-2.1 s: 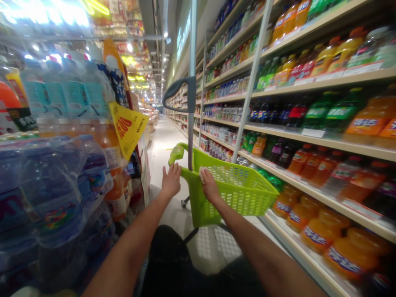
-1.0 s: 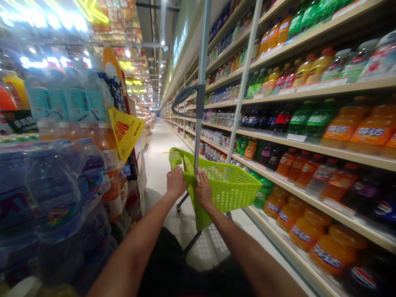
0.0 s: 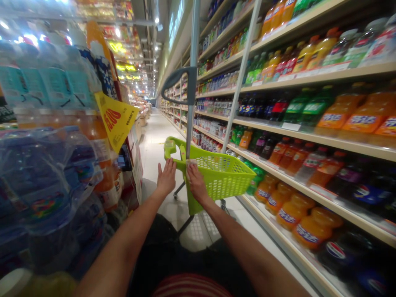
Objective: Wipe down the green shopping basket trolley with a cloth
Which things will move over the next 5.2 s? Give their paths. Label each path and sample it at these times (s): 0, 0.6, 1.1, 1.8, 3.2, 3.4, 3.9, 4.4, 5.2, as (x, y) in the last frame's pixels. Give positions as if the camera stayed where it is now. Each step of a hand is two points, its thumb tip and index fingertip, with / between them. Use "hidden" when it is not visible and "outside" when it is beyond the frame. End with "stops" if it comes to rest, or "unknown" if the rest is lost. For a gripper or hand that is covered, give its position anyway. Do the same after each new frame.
green shopping basket trolley: (210, 175) (210, 174) (212, 175) (213, 177) (199, 175) (195, 175) (188, 174) (185, 175) (186, 176)
small white cloth: (190, 164) (188, 170) (186, 167) (178, 157) (196, 164) (194, 162) (200, 160) (206, 159) (211, 156)
left hand: (203, 174)/(207, 159) (204, 171)/(207, 155) (204, 169)/(206, 154) (202, 164)/(203, 154) (216, 165)/(214, 155) (218, 165)/(216, 155) (219, 169)/(219, 156) stops
right hand: (222, 175)/(218, 166) (222, 175)/(216, 167) (219, 174)/(214, 164) (212, 164)/(206, 155) (230, 163)/(225, 157) (227, 161)/(223, 155) (232, 159)/(228, 154) (238, 158)/(234, 153) (243, 154)/(241, 146)

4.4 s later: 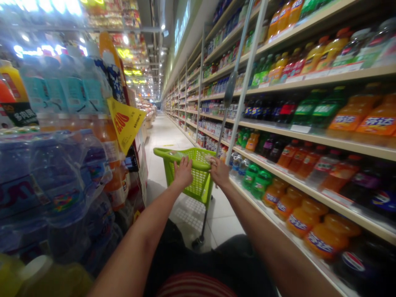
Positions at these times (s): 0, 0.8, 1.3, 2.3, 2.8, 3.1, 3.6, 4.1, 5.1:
small white cloth: (211, 160) (216, 156) (217, 163) (216, 160) (159, 173) (201, 165) (231, 159) (207, 158) (225, 164)
right hand: (243, 159)/(239, 154) (248, 155)/(246, 147) (246, 164)/(247, 155) (244, 162)/(244, 156) (215, 186)/(202, 174) unknown

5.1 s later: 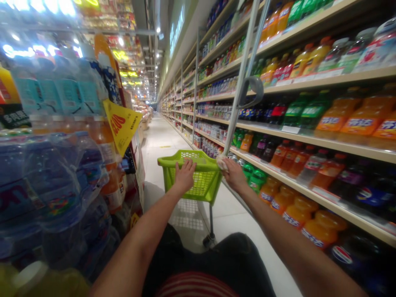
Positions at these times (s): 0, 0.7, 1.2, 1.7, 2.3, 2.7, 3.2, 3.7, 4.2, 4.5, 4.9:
small white cloth: (222, 164) (233, 161) (218, 158) (201, 159) (201, 158) (194, 157) (194, 156) (193, 162) (193, 156) stops
left hand: (222, 171)/(227, 159) (221, 172)/(225, 158) (222, 173)/(225, 158) (222, 173)/(224, 157) (217, 172)/(219, 156) (217, 172)/(218, 156) (214, 172)/(215, 157) (220, 171)/(223, 154) (231, 167)/(230, 152) (234, 158)/(231, 157) (227, 161)/(229, 155)
right hand: (254, 165)/(253, 155) (261, 163)/(260, 154) (249, 164)/(246, 155) (236, 164)/(232, 155) (234, 162)/(230, 154) (228, 162)/(223, 154) (227, 160)/(224, 151) (224, 166)/(222, 152) (231, 159)/(226, 155) (238, 157)/(236, 154) (239, 165)/(236, 156)

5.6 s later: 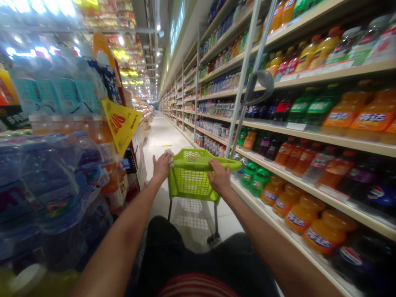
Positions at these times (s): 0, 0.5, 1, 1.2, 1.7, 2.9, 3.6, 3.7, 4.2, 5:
small white cloth: (170, 157) (173, 158) (177, 157) (171, 156) (173, 158) (180, 157) (187, 157) (194, 157) (209, 161) (226, 165)
left hand: (201, 159)/(205, 151) (203, 161)/(208, 154) (208, 164)/(213, 155) (201, 159)/(205, 152) (202, 159)/(208, 151) (210, 162)/(215, 152) (218, 163)/(224, 152) (223, 164)/(229, 154) (239, 170)/(235, 151) (227, 171)/(227, 155)
right hand: (241, 167)/(239, 158) (245, 169)/(241, 159) (242, 169)/(240, 159) (241, 169)/(238, 160) (245, 170)/(241, 161) (247, 171)/(244, 162) (247, 171)/(244, 162) (246, 171)/(244, 161) (240, 165)/(241, 154) (257, 166)/(255, 158)

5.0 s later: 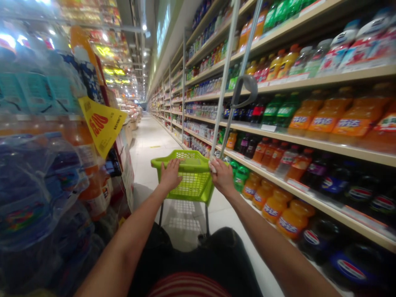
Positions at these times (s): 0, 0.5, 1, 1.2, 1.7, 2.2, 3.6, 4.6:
small white cloth: (212, 166) (209, 159) (201, 162) (213, 161) (216, 165) (204, 161) (196, 164) (191, 163)
left hand: (213, 171)/(213, 156) (209, 170)/(209, 155) (209, 171)/(209, 156) (210, 171)/(210, 156) (212, 172)/(213, 157) (214, 172)/(212, 156) (204, 166)/(201, 162) (208, 168)/(206, 160)
right hand: (241, 165)/(239, 158) (242, 165)/(237, 159) (237, 166)/(232, 159) (245, 162)/(243, 155) (248, 157)/(246, 151) (234, 163)/(232, 156) (226, 160)/(223, 154) (222, 160)/(219, 154)

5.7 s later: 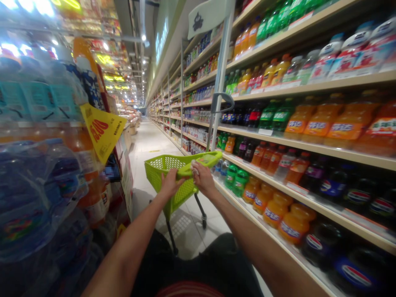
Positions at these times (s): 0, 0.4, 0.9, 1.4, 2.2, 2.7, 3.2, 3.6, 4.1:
green shopping basket trolley: (179, 180) (177, 180) (179, 180) (180, 183) (188, 179) (188, 176) (190, 183) (192, 181) (191, 175)
small white cloth: (194, 167) (196, 168) (199, 168) (213, 169) (206, 169) (200, 169) (205, 173) (229, 180) (223, 174)
left hand: (214, 174)/(211, 165) (224, 173)/(219, 166) (225, 182)/(224, 173) (219, 185)/(217, 172) (218, 188)/(217, 174) (212, 190)/(212, 175) (216, 191)/(215, 176) (226, 191)/(225, 175) (224, 191)/(225, 177)
right hand: (227, 167)/(223, 161) (230, 167)/(226, 161) (231, 166)/(228, 162) (239, 164)/(239, 162) (236, 170)/(233, 166) (233, 173)/(228, 168) (238, 175)/(234, 170) (255, 179)/(252, 174) (252, 183)/(250, 177)

